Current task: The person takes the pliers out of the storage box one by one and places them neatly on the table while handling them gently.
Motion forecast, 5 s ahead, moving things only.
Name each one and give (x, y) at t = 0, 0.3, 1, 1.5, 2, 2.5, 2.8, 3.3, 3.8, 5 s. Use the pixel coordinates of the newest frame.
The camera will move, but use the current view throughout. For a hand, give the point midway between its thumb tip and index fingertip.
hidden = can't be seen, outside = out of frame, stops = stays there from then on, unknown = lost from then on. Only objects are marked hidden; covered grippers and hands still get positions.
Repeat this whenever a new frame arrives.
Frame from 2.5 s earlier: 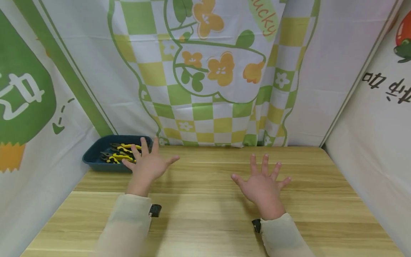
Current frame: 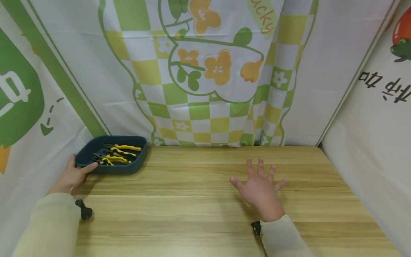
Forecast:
dark blue storage box: (112, 155) (114, 155) (116, 155) (119, 156) (120, 157) (124, 157) (127, 158) (132, 159) (140, 161) (164, 167)

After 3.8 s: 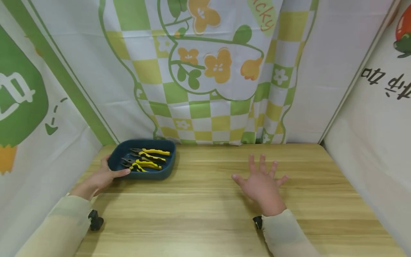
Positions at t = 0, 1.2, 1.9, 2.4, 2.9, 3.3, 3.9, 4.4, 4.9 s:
dark blue storage box: (142, 159) (166, 166) (183, 174) (197, 186) (199, 188) (198, 188) (201, 190) (206, 196) (207, 196)
left hand: (116, 161) (140, 168) (154, 175) (167, 187) (167, 187) (164, 185) (168, 188) (172, 196) (172, 194)

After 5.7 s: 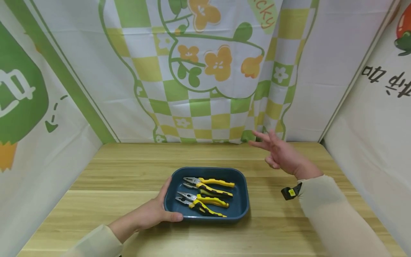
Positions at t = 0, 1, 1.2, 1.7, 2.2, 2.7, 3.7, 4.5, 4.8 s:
right hand: (252, 131) (210, 178) (205, 184) (198, 190) (197, 192) (195, 194) (205, 198) stops

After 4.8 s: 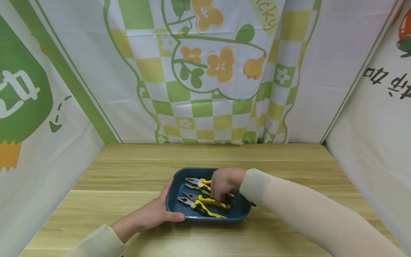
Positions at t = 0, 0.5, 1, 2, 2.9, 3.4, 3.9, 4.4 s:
yellow-black needle-nose pliers: (205, 201) (205, 202) (206, 202) (210, 185) (232, 165) (261, 163) (273, 168) (285, 173)
right hand: (209, 201) (209, 201) (213, 200) (216, 185) (235, 170) (261, 170) unknown

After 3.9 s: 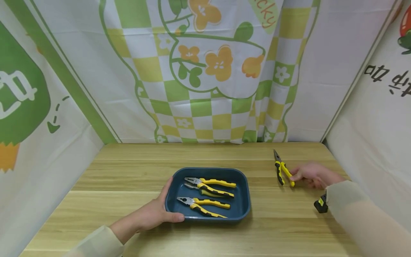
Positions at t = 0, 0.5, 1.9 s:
yellow-black needle-nose pliers: (273, 168) (285, 172) (283, 172)

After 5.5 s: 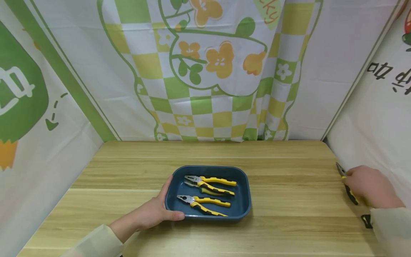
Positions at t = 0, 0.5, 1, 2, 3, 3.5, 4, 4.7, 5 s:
yellow-black combination pliers: (209, 183) (209, 183) (209, 183) (209, 183) (208, 184) (208, 184) (209, 181) (215, 170) (223, 163)
right hand: (335, 178) (289, 153) (247, 149) (219, 174) (220, 183) (219, 182) (220, 180) (226, 176) (233, 171)

